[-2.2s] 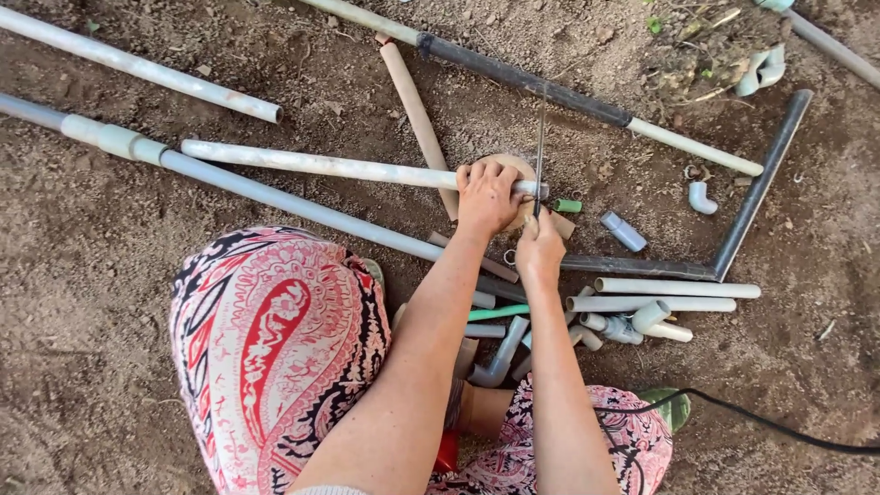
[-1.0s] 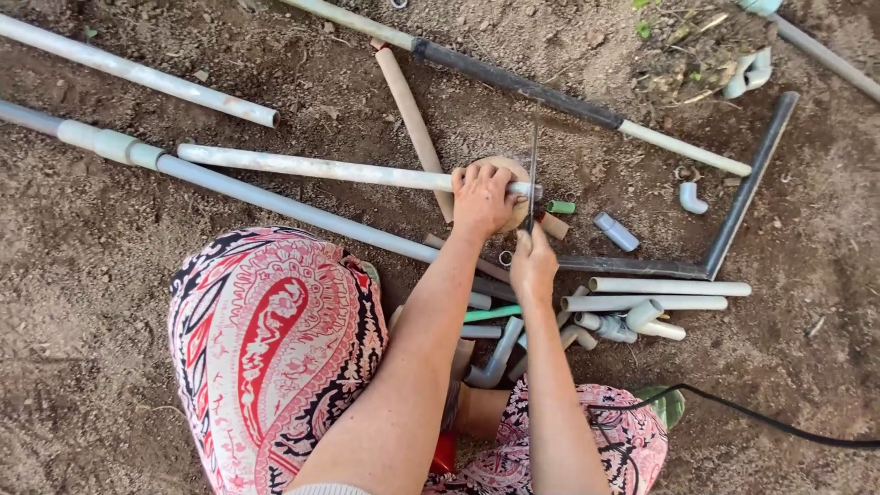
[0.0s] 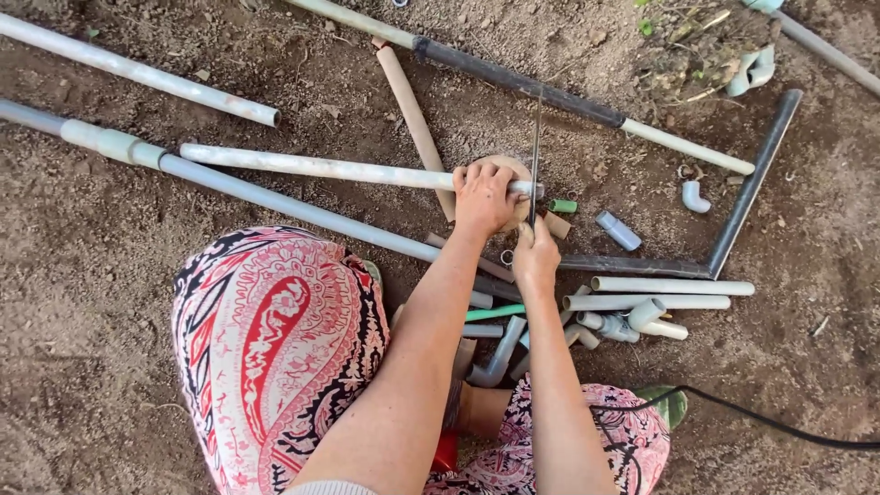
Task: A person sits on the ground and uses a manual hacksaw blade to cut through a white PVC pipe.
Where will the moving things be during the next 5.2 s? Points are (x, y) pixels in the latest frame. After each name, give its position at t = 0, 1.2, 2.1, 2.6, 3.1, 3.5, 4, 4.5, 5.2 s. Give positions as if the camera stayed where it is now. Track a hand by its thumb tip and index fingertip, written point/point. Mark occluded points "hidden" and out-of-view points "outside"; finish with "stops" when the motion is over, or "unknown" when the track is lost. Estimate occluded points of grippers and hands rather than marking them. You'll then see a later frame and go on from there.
hacksaw with thin dark blade: (535, 168) (530, 196) (530, 173) (527, 235) (521, 221) (525, 224) (524, 220) (530, 163) (528, 222)
right hand: (525, 227)/(532, 216) (519, 259)/(530, 245) (517, 232)/(524, 221) (535, 292)/(526, 293) (523, 287)/(523, 274) (527, 285)/(524, 273) (528, 284)/(522, 276) (537, 215)/(531, 215) (536, 280)/(526, 275)

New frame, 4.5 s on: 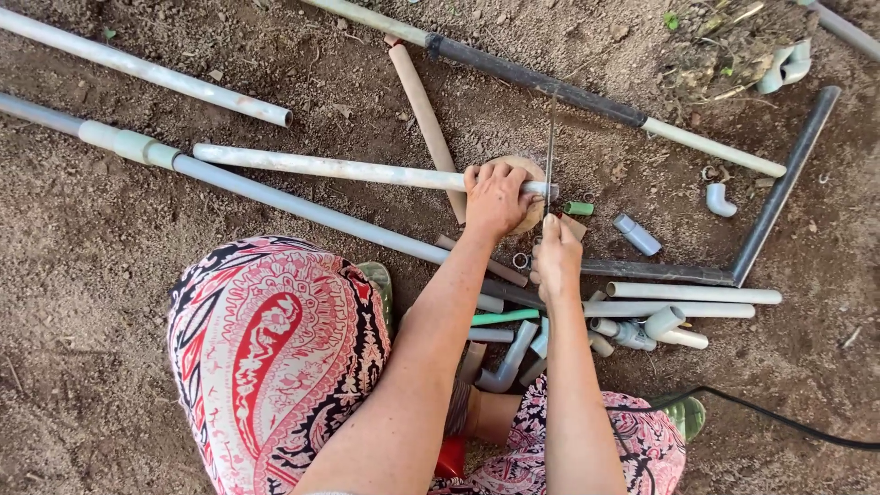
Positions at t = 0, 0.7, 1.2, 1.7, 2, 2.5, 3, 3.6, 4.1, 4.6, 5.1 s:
hacksaw with thin dark blade: (550, 162) (545, 224) (551, 165) (545, 219) (549, 153) (543, 211) (543, 220) (544, 183) (540, 222) (545, 160) (543, 219)
right hand: (555, 217)/(548, 216) (552, 284)/(542, 278) (553, 221)/(548, 221) (549, 277)/(541, 274) (553, 215)/(551, 219) (547, 273)/(539, 268) (546, 281)/(537, 275) (546, 244)/(535, 243) (542, 289)/(532, 284) (550, 226)/(539, 230) (544, 285)/(535, 280)

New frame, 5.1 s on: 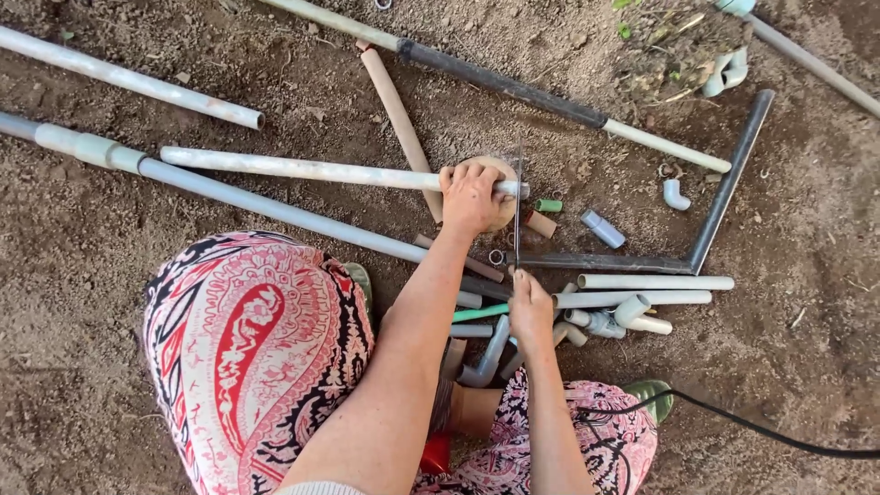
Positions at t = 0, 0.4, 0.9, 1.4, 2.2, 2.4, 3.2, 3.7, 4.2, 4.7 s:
hacksaw with thin dark blade: (518, 212) (519, 201) (519, 177) (514, 214) (516, 198) (514, 212) (515, 187) (514, 182) (514, 182) (510, 204)
right hand: (523, 274)/(514, 270) (526, 258)/(515, 259) (522, 233)/(512, 236) (522, 278)/(513, 274) (522, 263)/(513, 262) (522, 275)/(513, 271) (516, 242)/(511, 243) (519, 236)/(511, 238) (515, 235)/(512, 237) (512, 262)/(507, 259)

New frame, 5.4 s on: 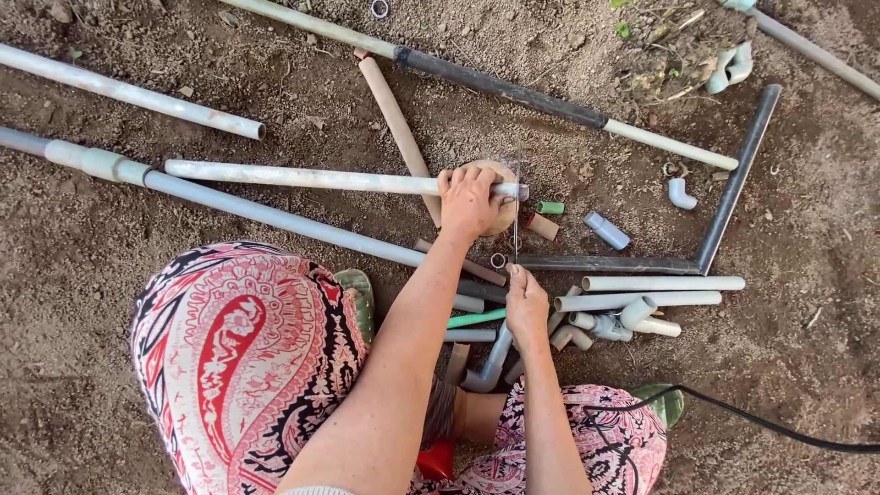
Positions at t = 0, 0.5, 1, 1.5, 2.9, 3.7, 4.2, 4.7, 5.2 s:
hacksaw with thin dark blade: (517, 209) (517, 168) (516, 218) (520, 191) (514, 187) (512, 219) (513, 171) (511, 220) (513, 168)
right hand: (523, 266)/(514, 263) (521, 225)/(522, 231) (518, 275)/(511, 273) (522, 247)/(514, 249) (511, 245)/(509, 246) (511, 273)/(506, 271) (516, 226)/(515, 231) (510, 276)/(506, 274) (515, 219)/(513, 224)

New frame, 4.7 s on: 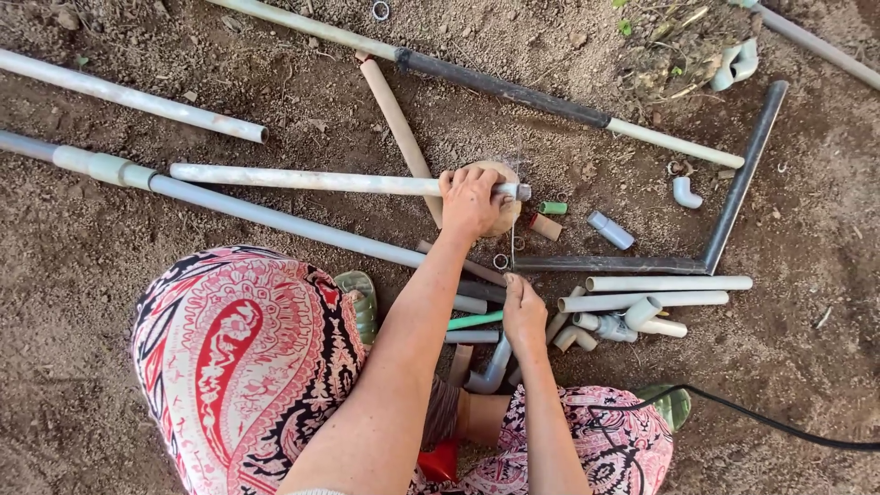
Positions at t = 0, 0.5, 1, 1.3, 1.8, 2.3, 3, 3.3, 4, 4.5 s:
hacksaw with thin dark blade: (514, 217) (516, 165) (513, 226) (539, 237) (523, 232) (522, 233) (521, 180) (518, 225) (517, 166) (518, 215)
right hand: (513, 274)/(509, 272) (518, 217)/(516, 221) (517, 287)/(508, 282) (541, 299)/(523, 295) (531, 298)/(513, 297) (529, 298)/(518, 298) (521, 235)/(517, 242) (521, 285)/(510, 285) (518, 222)/(516, 229) (522, 271)/(511, 273)

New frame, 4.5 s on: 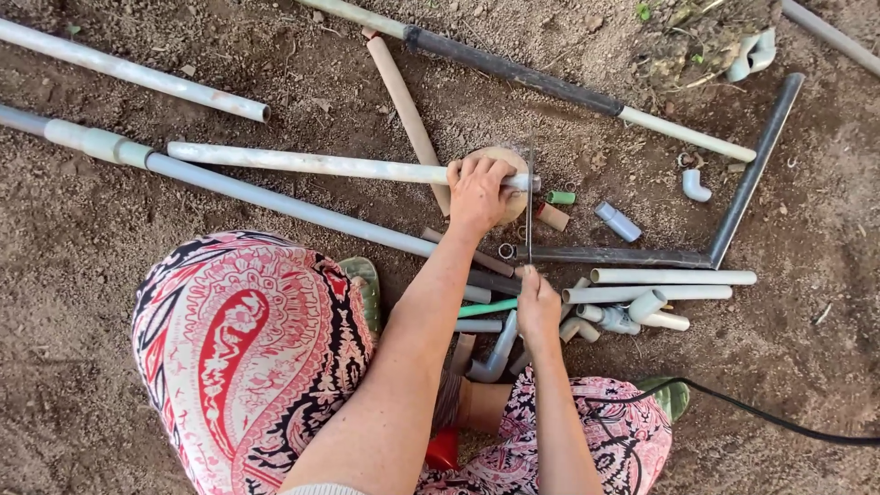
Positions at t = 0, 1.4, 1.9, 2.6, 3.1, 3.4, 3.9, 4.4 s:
hacksaw with thin dark blade: (529, 210) (535, 250) (527, 248) (532, 174) (526, 229) (531, 193) (535, 203) (538, 166)
right hand: (532, 267)/(520, 269) (540, 322)/(537, 305) (530, 318)/(529, 304) (533, 233)/(537, 227) (526, 299)/(527, 288) (530, 254)/(534, 250) (533, 265)/(537, 258) (537, 226)/(541, 224)

